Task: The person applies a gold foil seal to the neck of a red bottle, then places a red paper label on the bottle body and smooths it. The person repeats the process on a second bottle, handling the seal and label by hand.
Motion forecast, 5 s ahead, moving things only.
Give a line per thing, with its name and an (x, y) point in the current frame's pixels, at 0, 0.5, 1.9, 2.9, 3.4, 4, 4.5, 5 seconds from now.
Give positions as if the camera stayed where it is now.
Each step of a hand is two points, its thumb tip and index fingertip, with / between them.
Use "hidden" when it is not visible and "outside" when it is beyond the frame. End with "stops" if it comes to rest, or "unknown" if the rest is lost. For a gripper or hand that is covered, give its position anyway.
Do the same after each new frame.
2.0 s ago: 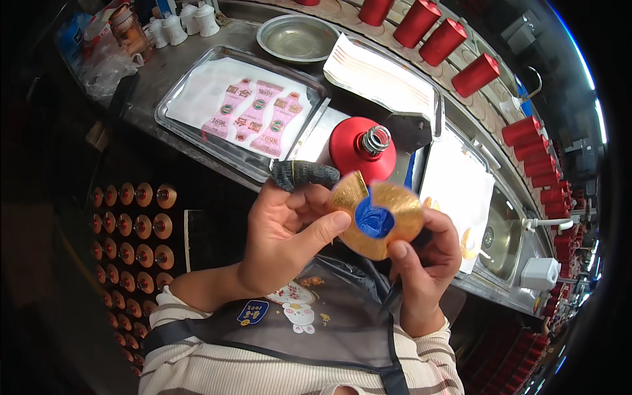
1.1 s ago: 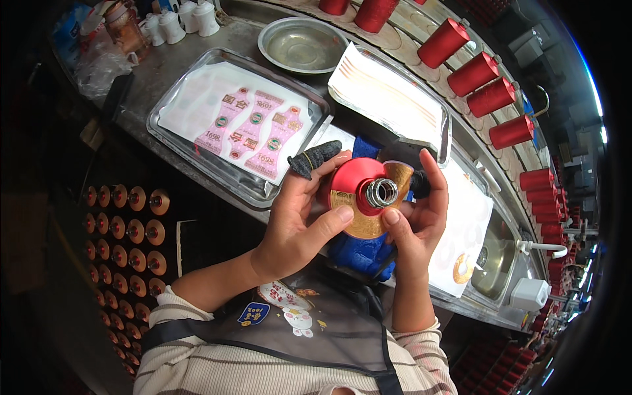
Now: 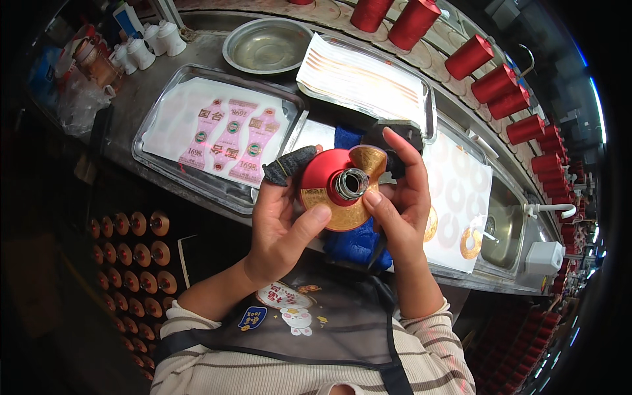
gold foil ring seal: (344, 196) (343, 196) (336, 184) (330, 182) (335, 180) (329, 179) (332, 185) (333, 185)
dark blue scraper: (377, 251) (375, 251) (380, 236) (365, 255) (358, 248) (363, 241) (354, 249) (359, 256)
left hand: (322, 210)/(311, 149) (328, 212)/(313, 152) (350, 235)/(344, 223) (329, 240)/(315, 141) (326, 196)/(318, 142) (345, 224)/(314, 152) (324, 201)/(323, 142) (327, 215)/(321, 138)
right hand: (366, 192)/(387, 134) (364, 194)/(382, 136) (366, 179)/(370, 124) (352, 203)/(377, 150) (370, 187)/(398, 146) (356, 179)/(375, 132) (342, 206)/(384, 145) (345, 208)/(384, 143)

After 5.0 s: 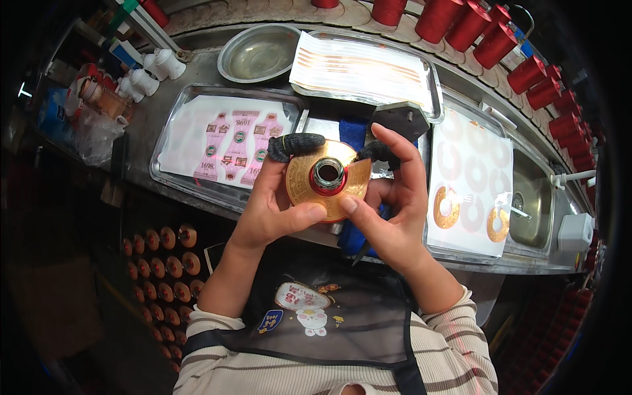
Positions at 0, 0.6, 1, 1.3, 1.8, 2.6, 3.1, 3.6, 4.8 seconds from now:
red bottle: (324, 182) (326, 184) (327, 183) (328, 185) (328, 184) (328, 188) (332, 180) (342, 173) (335, 159)
gold foil ring seal: (328, 181) (325, 185) (326, 186) (326, 188) (327, 187) (328, 188) (339, 180) (353, 169) (352, 152)
dark blue scraper: (361, 251) (370, 248) (372, 245) (377, 254) (376, 246) (390, 206) (407, 165) (393, 199) (384, 180)
left hand: (324, 212)/(312, 136) (315, 221)/(319, 131) (324, 212)/(331, 152) (322, 213)/(328, 151) (322, 213)/(329, 148) (325, 224)/(322, 149) (321, 203)/(332, 145) (362, 223)/(338, 141) (366, 205)/(296, 113)
right hand: (342, 203)/(376, 130) (350, 193)/(358, 158) (346, 192)/(354, 157) (344, 211)/(355, 162) (347, 194)/(353, 158) (378, 201)/(390, 178) (394, 162)/(406, 139) (387, 217)/(380, 207) (378, 191)/(377, 173)

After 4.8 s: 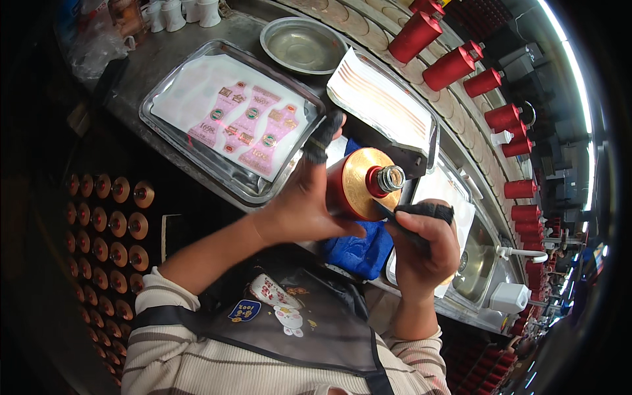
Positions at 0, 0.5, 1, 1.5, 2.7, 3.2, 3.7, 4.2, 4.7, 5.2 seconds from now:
red bottle: (355, 184) (353, 189) (348, 190) (341, 190) (337, 194) (343, 200) (345, 199) (342, 183) (382, 229) (371, 230)
gold foil ring seal: (372, 184) (368, 187) (365, 190) (367, 188) (343, 196) (353, 202) (355, 194) (351, 176) (415, 189) (400, 190)
dark blue scraper: (398, 221) (382, 223) (380, 230) (381, 231) (399, 163) (393, 154) (405, 201) (363, 237) (388, 295) (388, 293)
left hand: (361, 229)/(341, 129) (356, 238)/(354, 148) (362, 237)/(336, 153) (340, 244)/(326, 161) (324, 238)/(351, 161) (338, 240)/(348, 166) (342, 233)/(353, 176) (348, 221)/(344, 163) (411, 230)/(389, 174) (398, 230)/(368, 183)
right hand: (385, 226)/(400, 217) (368, 230)/(380, 223) (366, 234)/(378, 228) (367, 233)/(380, 227) (385, 156)/(394, 144) (374, 151)/(380, 135) (391, 198)/(397, 192) (359, 250)/(360, 246) (388, 258)/(395, 239) (368, 266)/(376, 244)

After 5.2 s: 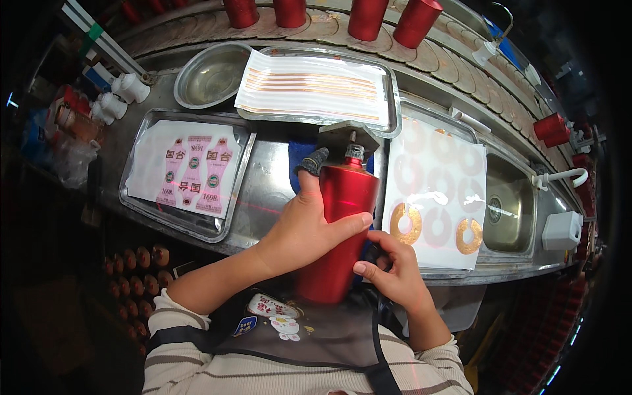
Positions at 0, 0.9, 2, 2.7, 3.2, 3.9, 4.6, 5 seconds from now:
red bottle: (338, 227) (358, 212) (360, 217) (345, 210) (341, 218) (344, 217) stops
pink printed label: (170, 175) (170, 175) (162, 149) (226, 245) (343, 238) (345, 228) stops
left hand: (364, 216)/(317, 178) (167, 154)/(149, 141) (168, 123)/(158, 120) (208, 224)/(198, 193) (350, 185)/(351, 163) (336, 272)/(345, 222) stops
right hand: (353, 267)/(362, 237) (387, 235)/(391, 211) (386, 239)/(391, 211) (359, 274)/(376, 219) (360, 263)/(374, 223) (345, 248)/(357, 191) (343, 242)/(354, 184) (342, 244)/(353, 186)

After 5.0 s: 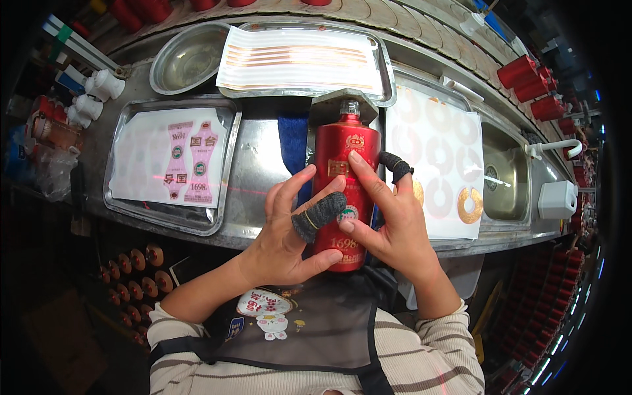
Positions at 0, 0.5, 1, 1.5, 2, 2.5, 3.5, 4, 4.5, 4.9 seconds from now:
dark blue scraper: hidden hidden (379, 259) (387, 268) (386, 270) (383, 263) stops
left hand: (340, 254)/(346, 200) (333, 246)/(320, 177) (340, 244)/(328, 175) (332, 246)/(325, 170) (334, 248)/(326, 170) (334, 247)/(331, 178) (334, 247)/(326, 175) unknown
right hand: (344, 223)/(352, 159) (356, 220)/(377, 149) (348, 219)/(361, 155) (344, 253)/(361, 165) (348, 250)/(359, 166) (346, 235)/(355, 158) (344, 237)/(363, 151) (345, 235)/(358, 151) (345, 235)/(364, 146) (349, 229)/(373, 141)

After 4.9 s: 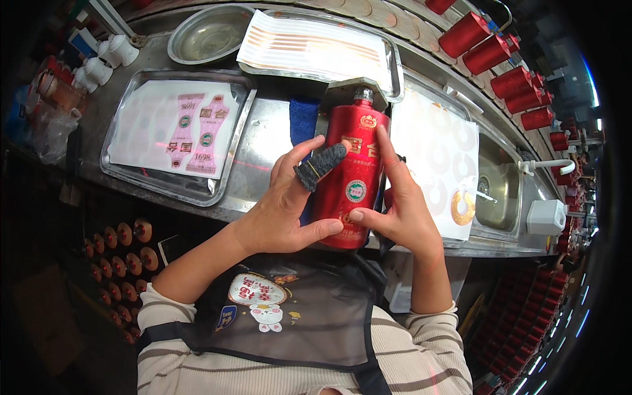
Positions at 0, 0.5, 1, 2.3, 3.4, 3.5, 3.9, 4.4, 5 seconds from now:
pink printed label: (357, 180) (354, 182) (367, 182) (356, 175) (368, 169) (374, 172) (375, 176) stops
dark blue scraper: (385, 245) (391, 214) (387, 156) (373, 227) (416, 161) (392, 196) (366, 238) (409, 193) (345, 224)
left hand: (336, 227)/(340, 152) (335, 244)/(311, 151) (347, 242)/(321, 152) (340, 233)/(315, 166) (345, 230)/(322, 165) (353, 231)/(338, 170) (351, 235)/(335, 172) (345, 234)/(330, 174) (336, 233)/(318, 169)
right hand: (353, 210)/(383, 129) (377, 220)/(397, 190) (383, 152)/(388, 133) (369, 216)/(386, 211) (407, 153)/(417, 150) (382, 196)/(389, 187) (360, 243)/(363, 239) (394, 185)/(406, 180) (348, 234)/(340, 228)

